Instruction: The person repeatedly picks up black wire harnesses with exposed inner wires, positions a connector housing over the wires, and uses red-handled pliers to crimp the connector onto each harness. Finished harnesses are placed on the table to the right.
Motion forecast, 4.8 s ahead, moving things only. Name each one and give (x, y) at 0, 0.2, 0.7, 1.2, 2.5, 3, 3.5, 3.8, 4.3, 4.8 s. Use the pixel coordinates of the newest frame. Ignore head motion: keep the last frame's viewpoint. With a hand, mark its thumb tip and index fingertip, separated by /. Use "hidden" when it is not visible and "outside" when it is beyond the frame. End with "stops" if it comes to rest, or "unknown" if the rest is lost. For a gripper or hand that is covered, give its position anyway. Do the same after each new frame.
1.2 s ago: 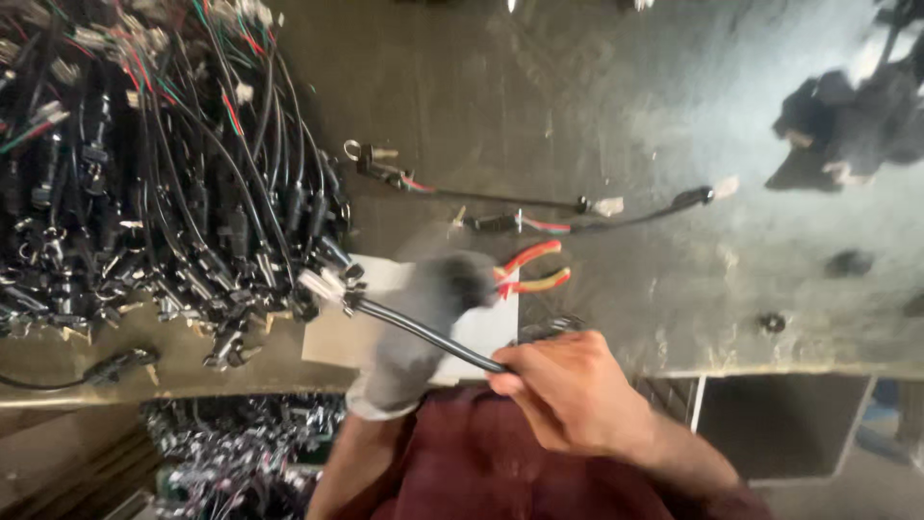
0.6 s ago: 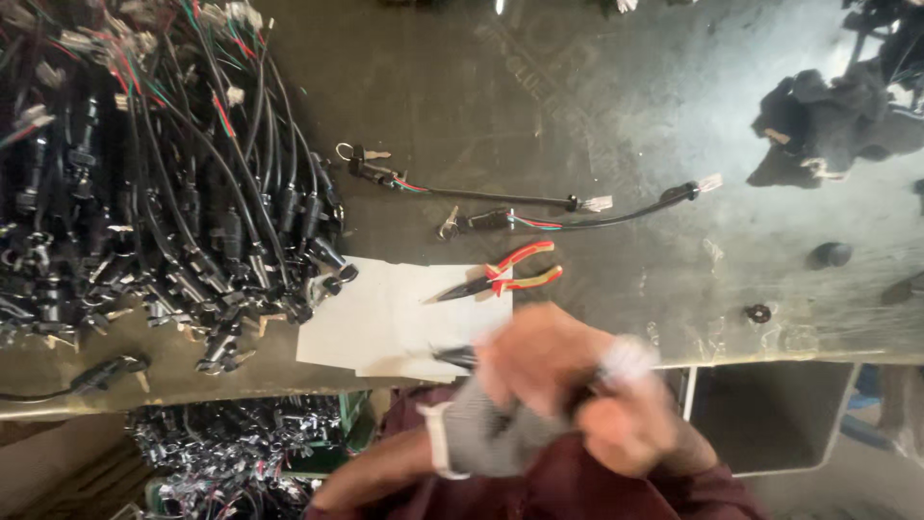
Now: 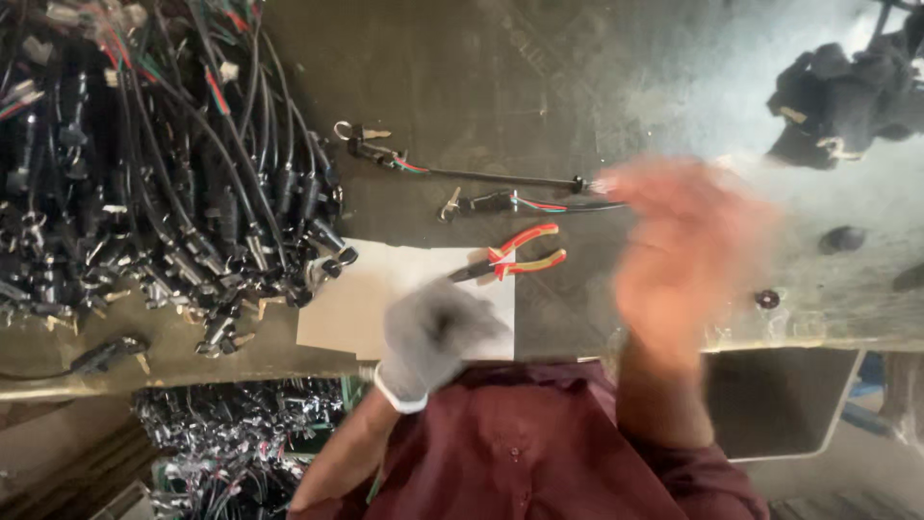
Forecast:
black wire harness with key switch and white connector: (447, 249) (416, 219) (372, 327) (376, 316) (401, 220) (379, 172) (528, 217) (536, 224) (505, 205) (532, 199)
red-handled pliers: (504, 259) (504, 259) (504, 259) (504, 259) (504, 259) (499, 264) (510, 284) (512, 292) stops
left hand: (503, 314)/(497, 302) (442, 289)/(465, 259) (469, 320)/(452, 295) (487, 317)/(444, 292) (491, 314)/(499, 306) (415, 259)/(434, 240) (456, 309)/(473, 260) (461, 314)/(469, 254) (490, 330)/(452, 262) (460, 318)/(452, 267)
right hand: (718, 258)/(636, 233) (490, 292)/(491, 240) (507, 301)/(497, 267) (517, 308)/(496, 270) (500, 322)/(476, 303) (497, 294)/(505, 240) (510, 294)/(501, 269) (479, 292)/(515, 272) (499, 305)/(515, 281) (488, 305)/(514, 289)

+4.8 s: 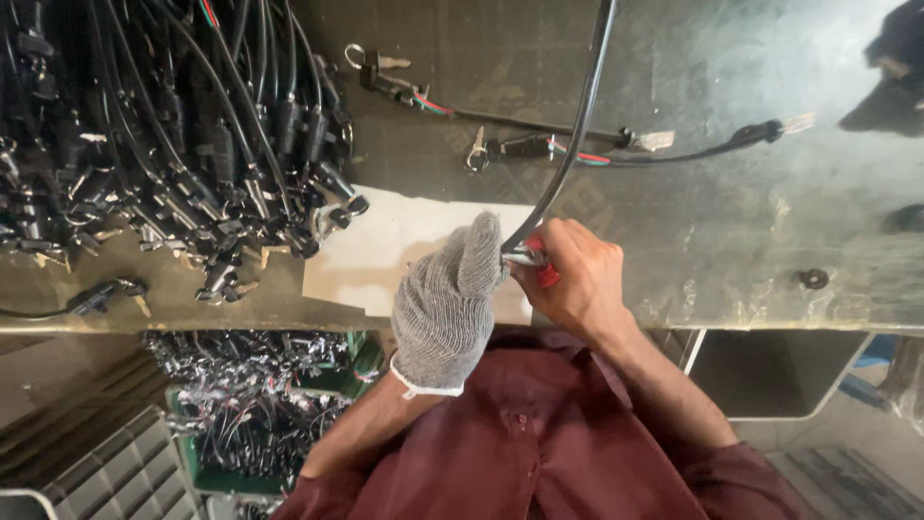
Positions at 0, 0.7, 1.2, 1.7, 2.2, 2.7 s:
black wire harness with key switch and white connector: (573, 149) (618, 229) hidden hidden hidden hidden
red-handled pliers: (537, 259) (545, 283) (515, 224) (543, 230) stops
black wire harness with key switch and key ring: (513, 123) (513, 123) (513, 123) (525, 111) (536, 220) (475, 244)
left hand: (478, 277)/(477, 223) (507, 327)/(523, 251) (307, 213)/(241, 145) (470, 212)/(454, 141) (527, 259)/(546, 240) (490, 261)/(512, 258)
right hand: (508, 264)/(538, 249) (508, 284)/(520, 259) (484, 237)/(520, 181) (500, 178)/(491, 168) (545, 258)/(510, 272) (498, 291)/(502, 284)

